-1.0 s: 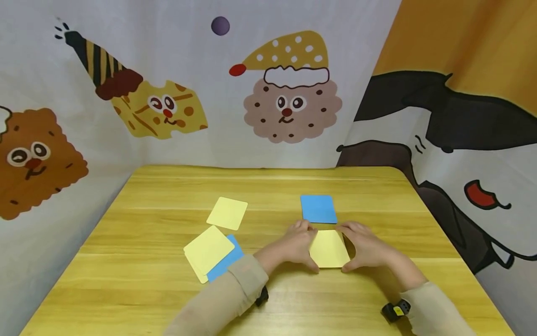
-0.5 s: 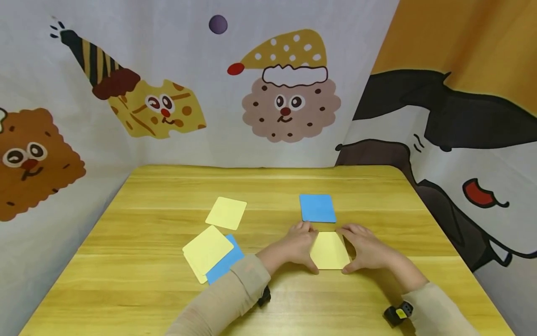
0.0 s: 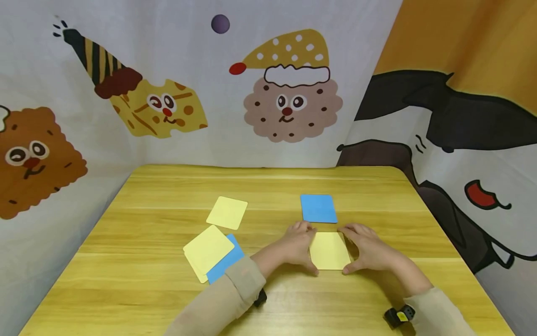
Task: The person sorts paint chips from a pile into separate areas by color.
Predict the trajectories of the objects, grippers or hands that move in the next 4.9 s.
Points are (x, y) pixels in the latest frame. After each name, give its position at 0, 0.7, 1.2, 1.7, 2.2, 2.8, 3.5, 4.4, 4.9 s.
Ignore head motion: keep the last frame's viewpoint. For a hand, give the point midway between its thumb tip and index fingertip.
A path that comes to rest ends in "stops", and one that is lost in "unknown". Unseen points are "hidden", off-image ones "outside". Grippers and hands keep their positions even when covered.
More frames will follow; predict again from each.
yellow paint chip: (227, 213) (227, 213) (227, 213) (227, 213) (227, 213) (229, 212) (229, 212) (240, 212) (260, 209)
left hand: (320, 252) (285, 246) (242, 237) (218, 214) (219, 209) (225, 210) (226, 211) (235, 214) (253, 210)
right hand: (341, 250) (303, 235) (275, 230) (252, 218) (241, 214) (239, 213) (239, 212) (249, 212) (271, 209)

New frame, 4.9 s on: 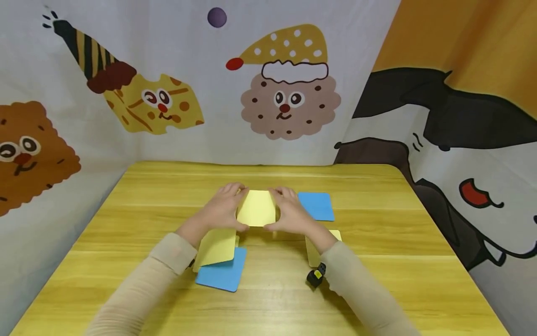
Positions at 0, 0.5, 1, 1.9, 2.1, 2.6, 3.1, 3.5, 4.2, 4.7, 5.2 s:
yellow paint chip: (257, 208) (284, 224) (308, 240) (327, 249) stops
yellow paint chip: (216, 247) (216, 247) (216, 247) (216, 247) (216, 247) (216, 247) (216, 247) (216, 247) (224, 256) (225, 255) (230, 254)
left hand: (250, 208) (276, 224) (299, 240) (319, 249) (320, 250) (316, 245) (291, 234) (255, 238) (218, 255) stops
right hand: (268, 207) (295, 221) (318, 238) (336, 249) (336, 248) (334, 245) (304, 240) (275, 240) (239, 249) stops

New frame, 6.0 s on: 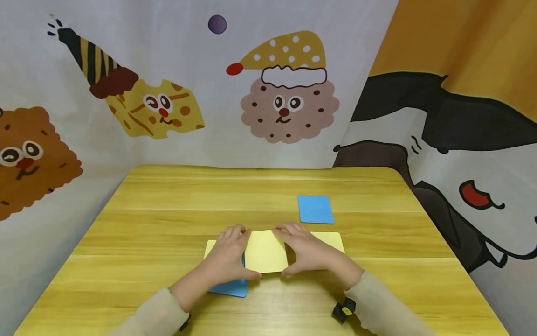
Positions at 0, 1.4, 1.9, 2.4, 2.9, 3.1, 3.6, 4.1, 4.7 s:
yellow paint chip: (265, 251) (325, 252) stops
left hand: (257, 254) (318, 252) (318, 251) (317, 252) (300, 255) (288, 255) (257, 262) (233, 274) (223, 272)
right hand: (278, 252) (338, 251) (339, 251) (331, 245) (311, 243) (302, 245) (276, 258) (253, 272) (242, 275)

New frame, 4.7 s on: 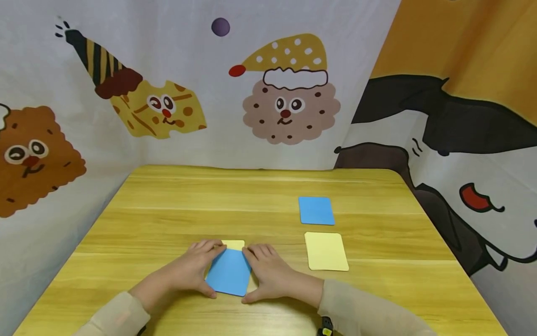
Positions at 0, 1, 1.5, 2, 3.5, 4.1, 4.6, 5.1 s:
blue paint chip: (229, 272) (244, 268) (265, 256) (289, 229) (317, 209) stops
left hand: (224, 271) (238, 269) (258, 256) (283, 228) (311, 209) (312, 208) (296, 214) (271, 230)
right hand: (242, 275) (255, 270) (277, 256) (304, 228) (330, 208) (331, 205) (320, 213) (294, 229)

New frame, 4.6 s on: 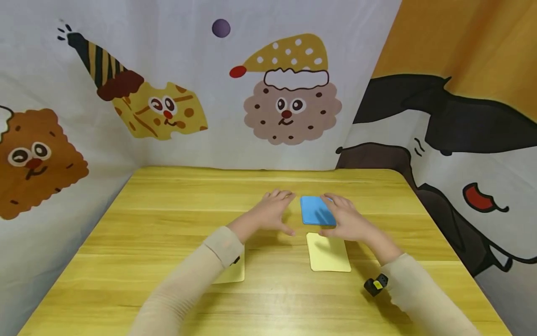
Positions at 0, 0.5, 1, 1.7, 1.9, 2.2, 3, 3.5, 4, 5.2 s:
yellow paint chip: (233, 272) (233, 272) (233, 272) (233, 272) (224, 263) (224, 263) (226, 265) (234, 264) (262, 257) (329, 253)
left hand: (298, 214) (273, 230) (242, 251) (214, 265) (215, 264) (217, 265) (218, 268) (227, 265) (253, 258) (321, 253)
right hand: (322, 214) (295, 230) (268, 248) (242, 262) (240, 261) (238, 262) (237, 264) (246, 262) (273, 257) (340, 252)

